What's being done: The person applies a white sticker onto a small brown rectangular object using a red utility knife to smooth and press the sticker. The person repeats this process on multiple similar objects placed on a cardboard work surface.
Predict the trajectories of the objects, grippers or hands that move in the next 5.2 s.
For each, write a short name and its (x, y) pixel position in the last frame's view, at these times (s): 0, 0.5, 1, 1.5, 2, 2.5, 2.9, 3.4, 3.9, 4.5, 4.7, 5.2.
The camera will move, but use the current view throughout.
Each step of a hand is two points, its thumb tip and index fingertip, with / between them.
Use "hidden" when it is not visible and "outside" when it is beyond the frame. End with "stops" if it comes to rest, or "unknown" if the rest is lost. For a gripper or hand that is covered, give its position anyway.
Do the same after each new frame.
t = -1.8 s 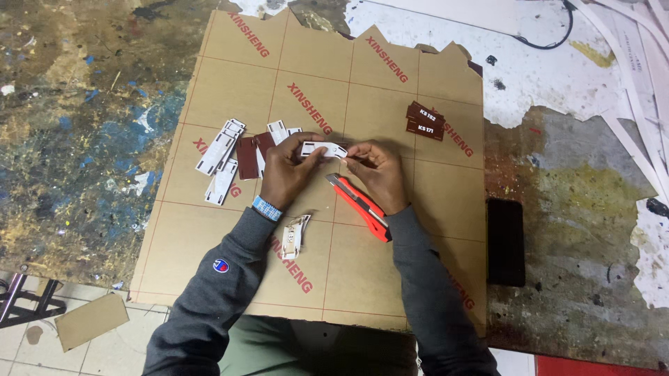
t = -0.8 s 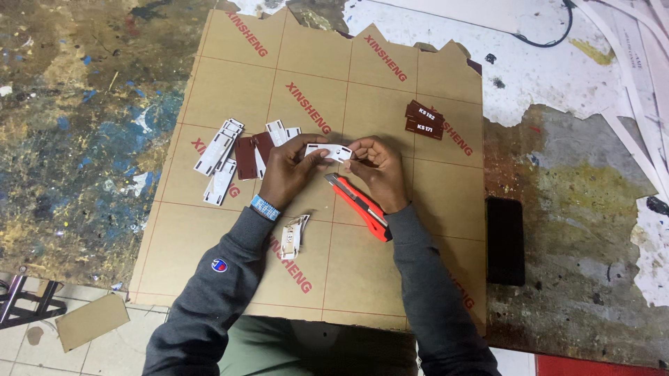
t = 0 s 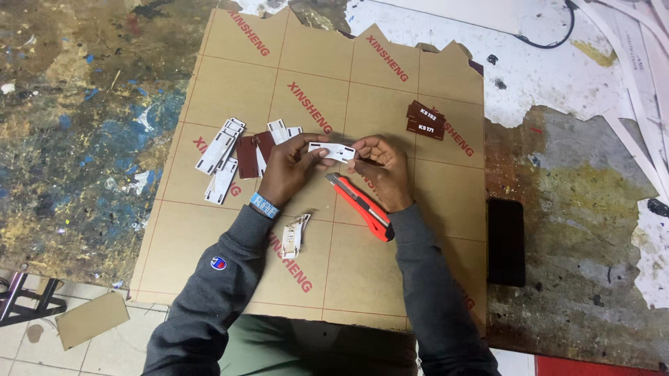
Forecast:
left hand: (327, 150)/(330, 137) (327, 151)/(333, 135) (332, 158)/(337, 137) (333, 161)/(336, 141) (331, 159)/(336, 139) (329, 161)/(334, 139) stops

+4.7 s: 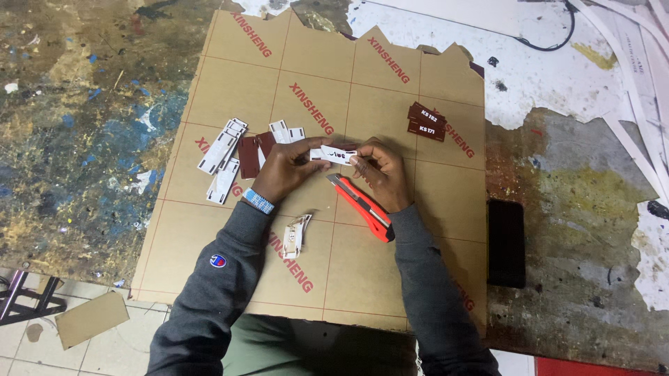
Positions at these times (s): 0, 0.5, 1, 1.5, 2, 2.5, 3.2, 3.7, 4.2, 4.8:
brown tag marked KS 186: (336, 149) (336, 148) (334, 148) (333, 146) (332, 146) (333, 145) (333, 145) (328, 148) (316, 131) (315, 130)
white sticker film: (333, 156) (334, 156) (332, 154) (333, 156) (332, 157) (333, 155) (334, 157) (350, 141) (354, 180) (294, 245)
left hand: (328, 164)/(330, 139) (330, 164)/(331, 140) (330, 157)/(331, 136) (330, 156)/(333, 135) (330, 159)/(333, 132) (329, 162)/(330, 135) (328, 164)/(329, 135) (326, 166)/(325, 136) (313, 147)/(310, 119) (313, 144)/(309, 117)
right hand: (351, 158)/(353, 160) (351, 158)/(352, 159) (348, 157)/(350, 161) (348, 159)/(347, 171) (349, 158)/(348, 172) (352, 156)/(347, 162) (354, 154)/(350, 158) (369, 147)/(365, 148) (368, 161)/(362, 172) (291, 225)/(292, 224)

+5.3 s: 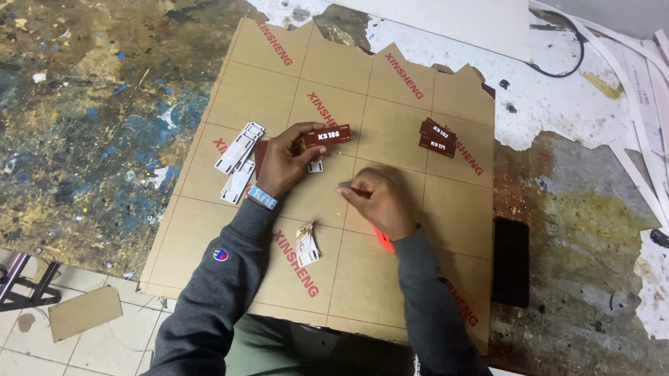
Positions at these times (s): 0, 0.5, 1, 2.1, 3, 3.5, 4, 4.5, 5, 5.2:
brown tag marked KS 186: (328, 136) (326, 139) (339, 149) (349, 158) stops
red utility knife: (376, 225) (376, 204) (361, 202) (368, 203) stops
left hand: (328, 148)/(323, 121) (332, 153)/(323, 126) (339, 162)/(332, 138) (348, 171)/(347, 146) stops
right hand: (341, 189)/(351, 189) (352, 196)/(363, 185) (349, 173)/(343, 167) (357, 169)/(348, 171) stops

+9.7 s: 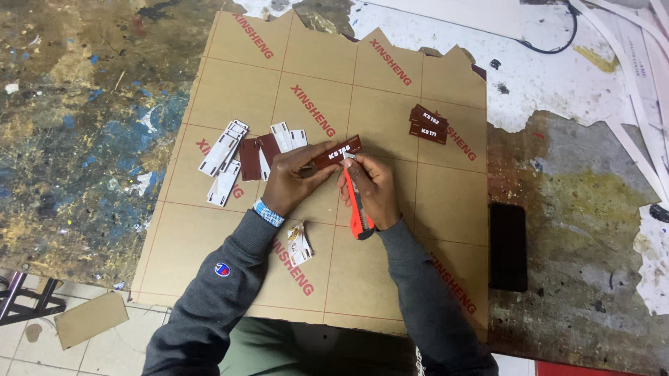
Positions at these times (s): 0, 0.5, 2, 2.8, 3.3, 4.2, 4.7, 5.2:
brown tag marked KS 186: (338, 151) (337, 152) (352, 156) (351, 156) (339, 153) (323, 150) (329, 157) (331, 161)
red utility knife: (355, 196) (354, 198) (364, 192) (364, 192) (377, 191) (370, 198) stops
left hand: (338, 165)/(336, 140) (337, 165)/(335, 140) (344, 174)/(351, 156) (344, 174)/(349, 156) (341, 166)/(337, 140) (336, 163)/(330, 135) (343, 173)/(340, 145) (344, 175)/(343, 148)
right hand: (346, 160)/(338, 165) (347, 159)/(338, 164) (353, 167)/(355, 160) (355, 167)/(355, 162) (369, 154)/(374, 152) (357, 163)/(366, 162) (343, 166)/(354, 163) (344, 165)/(354, 163)

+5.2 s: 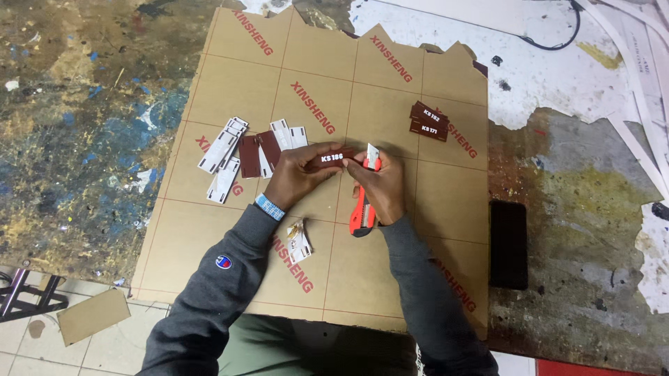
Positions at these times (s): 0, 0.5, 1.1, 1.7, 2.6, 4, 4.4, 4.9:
red utility knife: (366, 192) (367, 192) (368, 192) (366, 194) (367, 197) (361, 205) stops
right hand: (344, 162)/(354, 160) (349, 162)/(354, 162) (349, 161)/(353, 160) (350, 153)/(352, 152) (353, 160)/(353, 140) (343, 165)/(334, 158) stops

